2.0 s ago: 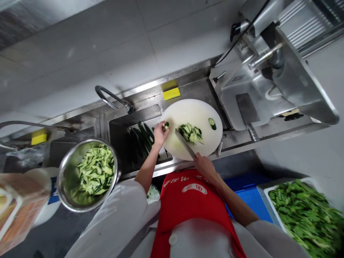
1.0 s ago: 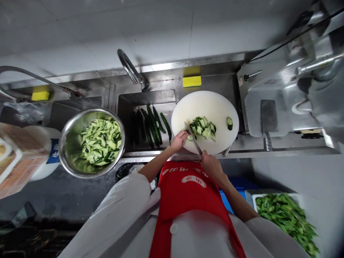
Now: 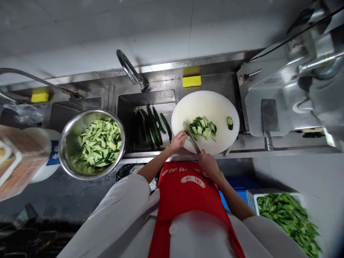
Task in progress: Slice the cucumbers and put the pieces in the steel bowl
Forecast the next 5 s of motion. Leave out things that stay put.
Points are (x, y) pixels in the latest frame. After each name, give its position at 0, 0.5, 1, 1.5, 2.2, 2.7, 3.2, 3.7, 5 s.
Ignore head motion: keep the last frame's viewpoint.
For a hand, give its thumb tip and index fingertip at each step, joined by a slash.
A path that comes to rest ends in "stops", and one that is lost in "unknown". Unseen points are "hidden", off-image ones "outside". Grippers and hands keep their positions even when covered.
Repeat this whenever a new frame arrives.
cleaver with black handle: (193, 140) (193, 142) (194, 149) (201, 140) (201, 139) (200, 144) (197, 142) (196, 141) (193, 141)
cucumber chunk: (230, 123) (230, 123) (230, 123) (204, 100) (184, 132) (191, 134) (191, 134) (190, 135) (188, 134)
left hand: (186, 137)/(189, 137) (186, 138)/(189, 137) (217, 117)/(222, 116) (203, 104)/(206, 97) (187, 133)/(185, 132) (191, 138)/(192, 138) (190, 138)/(193, 138) stops
right hand: (201, 156)/(201, 156) (200, 156)/(201, 157) (201, 160)/(201, 160) (207, 156)/(206, 156) (207, 154)/(209, 155) (209, 160)/(208, 158) (204, 158)/(204, 157) stops

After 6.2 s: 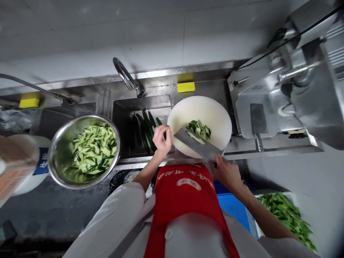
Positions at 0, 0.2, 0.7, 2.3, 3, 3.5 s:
cleaver with black handle: (200, 146) (203, 150) (233, 144) hidden (82, 154) (99, 140)
pile of cucumber slices: (199, 130) (199, 130) (201, 132) (120, 135) (95, 152) (100, 150)
left hand: (173, 133)/(174, 128) (207, 159)/(214, 145) (203, 135)/(199, 123) (117, 138)/(104, 132) (81, 151)/(81, 138) (104, 146)/(101, 140)
right hand: (212, 163)/(216, 162) (215, 159)/(216, 156) (241, 156)/(242, 161) unknown

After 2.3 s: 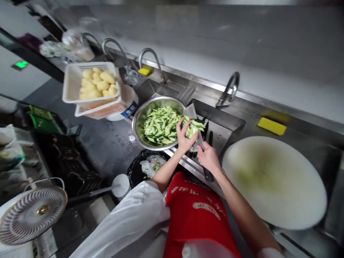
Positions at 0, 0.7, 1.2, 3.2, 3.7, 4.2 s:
cleaver with black handle: hidden (165, 125) (188, 125) (260, 188) (258, 178) (258, 175)
steel bowl: (160, 123) (160, 123) (160, 123) hidden hidden (176, 91)
pile of cucumber slices: (191, 128) (162, 127) (163, 127) hidden hidden hidden
left hand: (197, 132)/(191, 121) (164, 122)/(168, 113) (168, 126)/(168, 121) unknown

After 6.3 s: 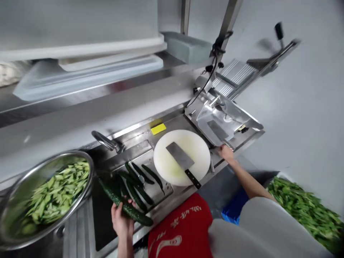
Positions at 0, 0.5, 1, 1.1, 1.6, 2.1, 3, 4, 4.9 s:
metal peeler: (212, 163) (188, 183) (143, 221) (128, 233) outside outside outside outside outside
long cucumber: (125, 204) (139, 206) outside outside outside outside outside outside outside
left hand: (120, 205)/(117, 204) (132, 198)/(138, 191) outside outside outside outside outside outside outside

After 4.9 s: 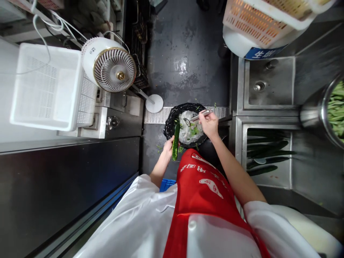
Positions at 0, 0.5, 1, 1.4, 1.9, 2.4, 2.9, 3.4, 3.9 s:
metal peeler: (198, 117) (286, 216) outside outside stops
long cucumber: (176, 140) (215, 131) (323, 238) (319, 239) (335, 257) outside outside (302, 254) (306, 257)
left hand: (175, 135)/(177, 137) (220, 141)/(213, 136) (326, 249)/(311, 231) (322, 249)/(312, 231) outside/(337, 250) outside/(319, 254) outside outside outside
right hand: (200, 115)/(199, 115) (318, 246)/(312, 243) outside outside outside outside outside outside outside

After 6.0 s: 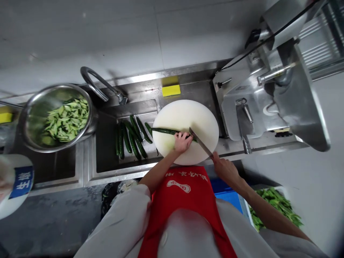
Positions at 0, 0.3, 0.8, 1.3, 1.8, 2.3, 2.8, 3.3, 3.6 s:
cleaver with black handle: (202, 143) (201, 142) (195, 142) (191, 144) (184, 142) (182, 143) (178, 138) (173, 138) (175, 137)
long cucumber: (173, 133) (174, 133) (173, 133) (169, 132) (164, 132) (163, 132) (161, 132) (157, 132) (160, 132)
left hand: (191, 139)/(192, 137) (187, 138)/(187, 136) (180, 136)/(181, 134) (175, 135)/(176, 133) (168, 133)/(168, 132) (168, 134)/(170, 131) (161, 134)/(163, 132) (159, 133)/(160, 132) (162, 134)/(163, 133)
right hand: (213, 160)/(213, 156) (212, 160)/(212, 157) (207, 159)/(207, 156) (202, 158)/(202, 157) (195, 156)/(195, 153) (193, 158)/(194, 156) (188, 153)/(189, 152) (185, 151)/(185, 149) (188, 152)/(189, 149)

